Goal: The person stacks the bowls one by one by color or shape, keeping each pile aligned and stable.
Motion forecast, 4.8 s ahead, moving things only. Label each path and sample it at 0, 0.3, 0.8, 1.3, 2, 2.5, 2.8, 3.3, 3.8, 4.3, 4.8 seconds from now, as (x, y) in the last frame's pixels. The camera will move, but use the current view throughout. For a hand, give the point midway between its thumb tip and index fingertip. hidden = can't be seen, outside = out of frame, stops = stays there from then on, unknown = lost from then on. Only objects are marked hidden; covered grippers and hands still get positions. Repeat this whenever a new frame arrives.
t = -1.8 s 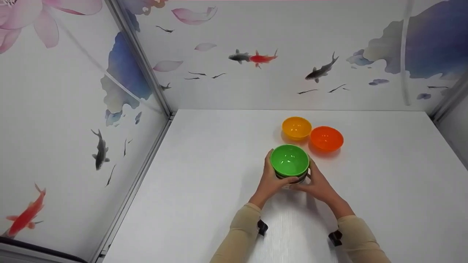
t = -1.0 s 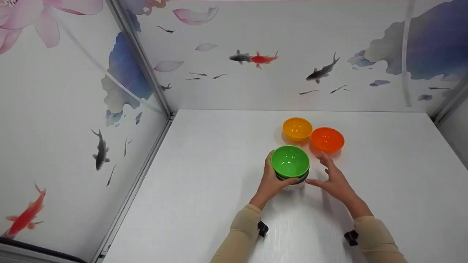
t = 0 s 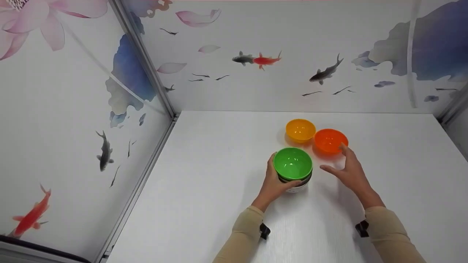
right hand: (334, 155) (335, 148) (338, 147) (339, 146) (336, 146) (339, 145) (339, 144) (337, 143) (333, 144) (335, 146) (336, 147)

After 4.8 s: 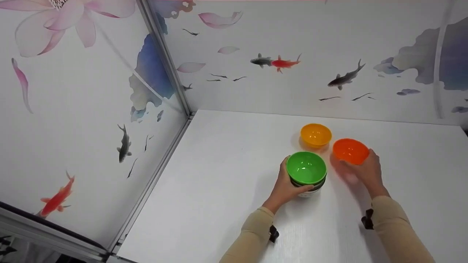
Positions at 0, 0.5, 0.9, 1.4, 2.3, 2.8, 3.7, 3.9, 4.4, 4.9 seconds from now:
orange bowl: (351, 152) (351, 155) (350, 155) (347, 154) (342, 150) (338, 146) (320, 150) (317, 151) (311, 157) (308, 163)
right hand: (353, 155) (352, 157) (354, 157) (351, 156) (346, 153) (344, 149) (327, 153) (324, 154) (318, 160) (315, 164)

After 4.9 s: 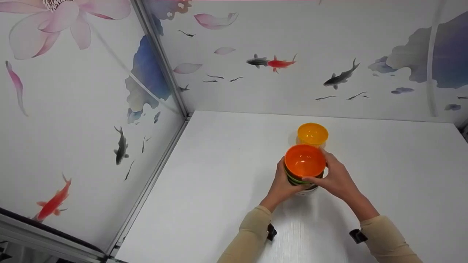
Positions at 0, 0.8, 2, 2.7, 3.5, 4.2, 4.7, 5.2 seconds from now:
right hand: (311, 163) (311, 165) (311, 166) (311, 166) (310, 166) (313, 163) (315, 161) (322, 151)

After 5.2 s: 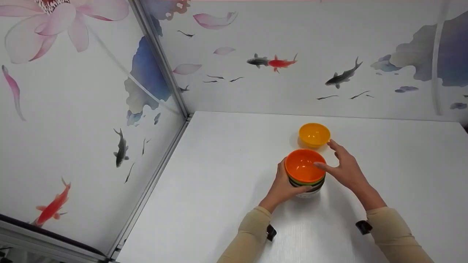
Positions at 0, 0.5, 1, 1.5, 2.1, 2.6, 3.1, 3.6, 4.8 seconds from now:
right hand: (324, 152) (329, 146) (331, 140) (328, 140) (323, 139) (317, 137) (316, 138) (319, 138) (329, 139)

